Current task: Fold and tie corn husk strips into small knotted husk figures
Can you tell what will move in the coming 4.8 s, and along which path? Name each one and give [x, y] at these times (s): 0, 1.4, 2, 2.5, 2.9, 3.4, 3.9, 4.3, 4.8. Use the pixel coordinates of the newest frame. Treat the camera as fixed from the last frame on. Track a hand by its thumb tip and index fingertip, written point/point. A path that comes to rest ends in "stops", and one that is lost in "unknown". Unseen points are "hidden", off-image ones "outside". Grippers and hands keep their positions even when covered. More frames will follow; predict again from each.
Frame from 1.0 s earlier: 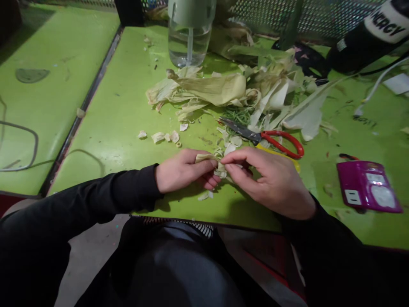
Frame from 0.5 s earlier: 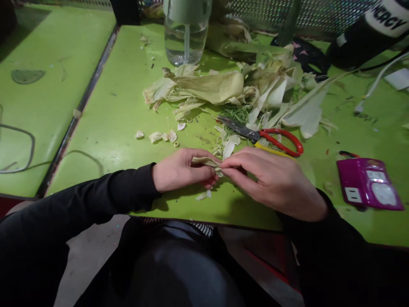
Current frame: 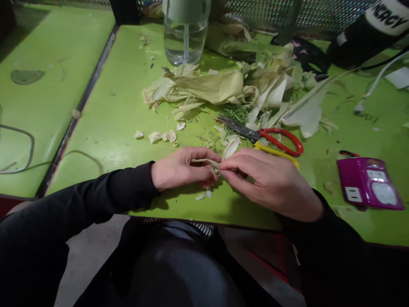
knotted corn husk strips: [216, 167] [222, 168] [221, 169] [222, 171] [220, 165] [223, 162] [218, 162] [220, 173] [218, 166]
left hand: [217, 178]/[223, 166] [221, 177]/[222, 167] [221, 175]/[222, 167] [221, 176]/[221, 165] [221, 170]/[219, 160] [218, 161]/[215, 162] [220, 166]/[211, 161] [217, 176]/[213, 170] [221, 172]/[208, 162]
right hand: [224, 169]/[220, 173] [229, 164]/[235, 165] [227, 167]/[240, 170] [227, 169]/[237, 172] [225, 161]/[229, 163] [226, 154]/[239, 155] [219, 165]/[216, 159] [219, 173]/[217, 173] [224, 165]/[220, 165]

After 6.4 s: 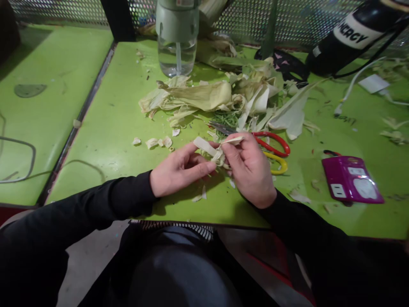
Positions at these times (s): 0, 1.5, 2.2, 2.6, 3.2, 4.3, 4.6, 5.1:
knotted corn husk strips: [219, 153] [205, 157] [213, 163] [214, 161] [213, 156] [208, 148] [207, 154] [214, 172]
left hand: [221, 170]/[217, 153] [216, 170]/[208, 168] [216, 161]/[222, 171] [220, 165]/[212, 167] [223, 157]/[216, 163] [213, 148]/[216, 142] [219, 162]/[213, 152] [224, 177]/[216, 174]
right hand: [220, 144]/[224, 146] [219, 160]/[218, 162] [223, 153]/[222, 144] [223, 154]/[222, 158] [217, 154]/[220, 154] [204, 176]/[214, 189] [218, 156]/[219, 151] [219, 154]/[219, 162]

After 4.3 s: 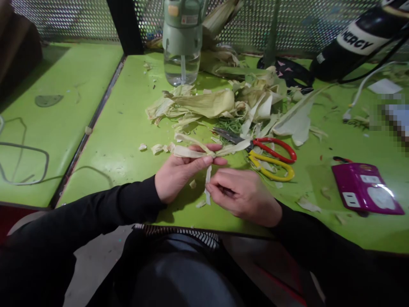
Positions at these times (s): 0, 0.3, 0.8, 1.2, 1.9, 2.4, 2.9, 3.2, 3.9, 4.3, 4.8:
knotted corn husk strips: [211, 155] [210, 161] [218, 179] [223, 178] [219, 166] [224, 172] [218, 157] [215, 159] [220, 168] [217, 160] [210, 165]
left hand: [216, 156]/[219, 149] [222, 169]/[216, 159] [227, 184]/[220, 181] [234, 185]/[229, 186] [226, 165]/[220, 164] [229, 170]/[222, 171] [224, 165]/[214, 159] [223, 164]/[213, 157] [227, 172]/[215, 171] [221, 161]/[220, 165] [225, 170]/[214, 166]
right hand: [208, 182]/[218, 196] [221, 163]/[223, 158] [222, 161]/[222, 169] [230, 153]/[228, 160] [214, 191]/[206, 183] [202, 200]/[197, 198] [230, 160]/[225, 147] [222, 163]/[220, 163] [218, 181]/[220, 190] [231, 154]/[222, 154] [223, 167]/[225, 171]

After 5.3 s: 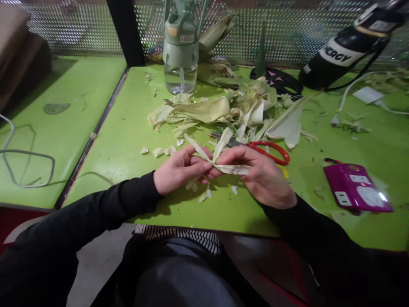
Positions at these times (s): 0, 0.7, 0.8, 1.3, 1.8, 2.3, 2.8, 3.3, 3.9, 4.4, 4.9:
knotted corn husk strips: [213, 164] [215, 177] [213, 178] [216, 174] [208, 154] [210, 160] [211, 161] [208, 170] [207, 151] [213, 153] [212, 160]
left hand: [217, 167]/[209, 158] [223, 186]/[210, 184] [223, 185]/[210, 184] [227, 186]/[213, 184] [210, 153]/[210, 151] [215, 162]/[208, 157] [219, 167]/[211, 165] [214, 172]/[212, 171] [210, 156]/[211, 150] [206, 155]/[213, 149] [216, 168]/[207, 158]
right hand: [244, 160]/[224, 159] [218, 162]/[223, 170] [215, 163]/[220, 169] [209, 168]/[215, 171] [233, 152]/[226, 158] [214, 162]/[216, 165] [216, 161]/[216, 162] [217, 168]/[220, 180] [215, 165]/[222, 167] [217, 160]/[221, 164] [220, 161]/[221, 155]

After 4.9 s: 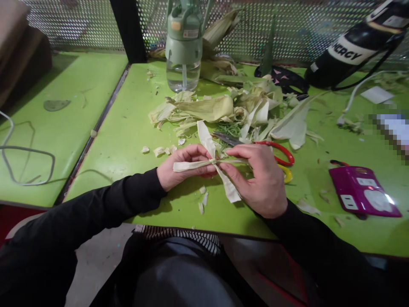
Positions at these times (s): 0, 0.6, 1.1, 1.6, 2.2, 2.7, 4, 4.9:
knotted corn husk strips: [215, 161] [215, 156] [209, 164] [210, 151] [210, 157] [213, 155] [208, 159] [217, 169]
left hand: [219, 169]/[209, 159] [215, 154]/[214, 154] [223, 168]/[211, 163] [218, 159]/[217, 150] [217, 157]/[215, 153] [214, 161]/[215, 153] [218, 163]/[217, 159] [225, 176]/[210, 164]
right hand: [223, 162]/[224, 155] [227, 161]/[222, 160] [221, 168]/[224, 179] [225, 164]/[229, 166] [206, 180]/[212, 190] [212, 166]/[217, 167] [215, 166]/[216, 171] [227, 163]/[226, 165]

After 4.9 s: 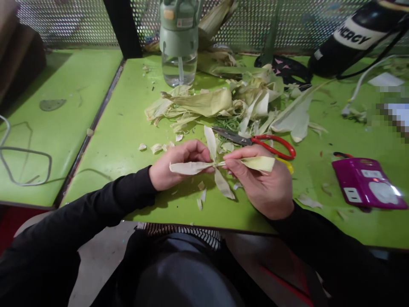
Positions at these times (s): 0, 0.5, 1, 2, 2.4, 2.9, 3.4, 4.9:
knotted corn husk strips: [215, 165] [216, 163] [217, 167] [222, 175] [215, 157] [209, 152] [207, 151] [204, 148]
left hand: [222, 171]/[207, 160] [220, 170]/[215, 166] [219, 173]/[214, 167] [224, 186]/[221, 180] [216, 162]/[211, 157] [216, 156]/[208, 150] [213, 149]/[208, 146] [208, 154]/[207, 145]
right hand: [224, 158]/[224, 160] [219, 163]/[218, 164] [219, 166]/[220, 169] [221, 161]/[225, 168] [234, 146]/[232, 141] [207, 172]/[211, 169] [210, 168]/[207, 174] [207, 176]/[199, 173]

